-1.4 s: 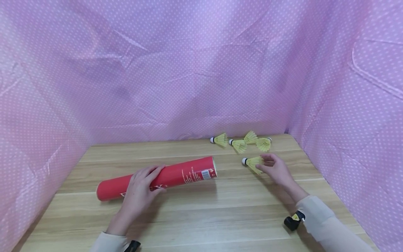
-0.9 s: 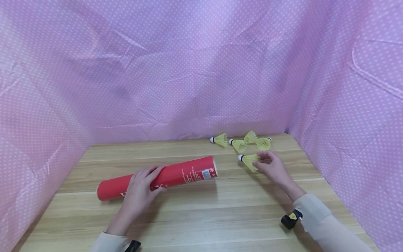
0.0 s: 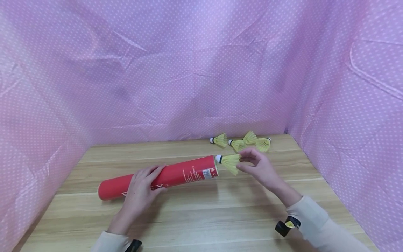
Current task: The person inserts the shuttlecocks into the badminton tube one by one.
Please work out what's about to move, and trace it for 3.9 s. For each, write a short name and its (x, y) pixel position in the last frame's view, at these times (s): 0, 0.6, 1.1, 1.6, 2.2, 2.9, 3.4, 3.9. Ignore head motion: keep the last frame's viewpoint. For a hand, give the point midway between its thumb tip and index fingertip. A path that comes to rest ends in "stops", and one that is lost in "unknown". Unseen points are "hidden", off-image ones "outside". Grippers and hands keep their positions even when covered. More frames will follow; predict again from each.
yellow shuttlecock: (229, 162) (220, 166) (220, 166) (219, 166) (220, 168) (219, 168) (219, 167) hidden
right hand: (237, 162) (225, 162) (220, 161) (218, 165) (221, 166) (217, 167) (217, 167) (226, 160)

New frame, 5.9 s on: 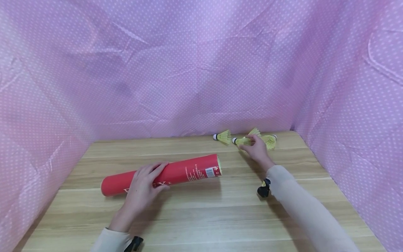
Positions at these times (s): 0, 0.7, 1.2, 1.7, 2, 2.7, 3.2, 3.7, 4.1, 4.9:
yellow shuttlecock: (241, 142) (238, 146) (234, 155) (226, 165) (223, 165) (222, 165) (221, 165) (222, 165) (222, 165) hidden
right hand: (242, 142) (244, 145) (239, 156) (231, 163) (227, 162) (222, 162) (222, 163) (220, 164) (221, 164) (216, 164)

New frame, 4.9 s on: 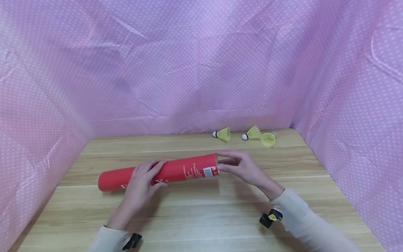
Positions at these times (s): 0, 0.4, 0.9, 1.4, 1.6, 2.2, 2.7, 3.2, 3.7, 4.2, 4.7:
yellow shuttlecock: (222, 134) (222, 134) (222, 134) (222, 133) (221, 134) (221, 134) (221, 137) (227, 146) (229, 158) (223, 165) (222, 165)
right hand: (215, 162) (219, 151) (226, 136) (225, 131) (224, 131) (224, 131) (226, 134) (234, 142) (236, 155) (227, 162) (226, 161)

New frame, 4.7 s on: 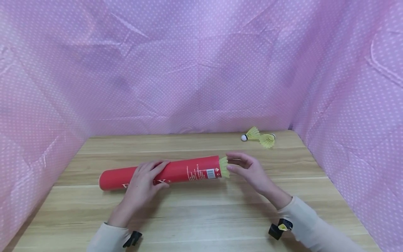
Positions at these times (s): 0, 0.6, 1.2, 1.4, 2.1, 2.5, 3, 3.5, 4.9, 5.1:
yellow shuttlecock: (267, 141) (267, 141) (267, 141) (267, 141) (267, 141) (267, 141) (267, 141) (267, 141) (271, 139) (276, 139)
right hand: (227, 162) (222, 164) (225, 167) (225, 167) (222, 167) (222, 168) (236, 156) (264, 141) (273, 137) (275, 139)

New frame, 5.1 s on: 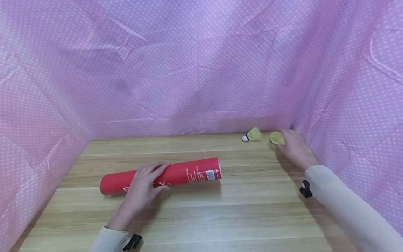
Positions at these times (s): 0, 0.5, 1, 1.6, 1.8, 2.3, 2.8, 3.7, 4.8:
yellow shuttlecock: (276, 139) (277, 144) (257, 154) (229, 166) (227, 166) (225, 166) (224, 166) (226, 166) hidden
right hand: (276, 139) (282, 144) (265, 156) (233, 168) (229, 167) (230, 164) (227, 164) (225, 165) (227, 161)

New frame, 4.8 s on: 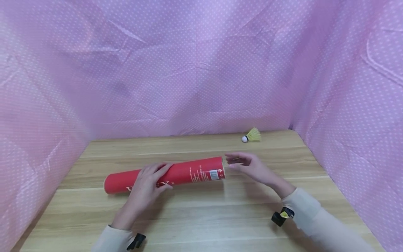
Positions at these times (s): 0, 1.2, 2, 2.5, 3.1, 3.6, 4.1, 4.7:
yellow shuttlecock: (252, 136) (250, 136) (245, 140) (245, 146) (236, 157) (235, 159) (228, 166) (225, 165)
right hand: (227, 162) (253, 133) (251, 140) (251, 144) (244, 155) (243, 157) (231, 162) (228, 163)

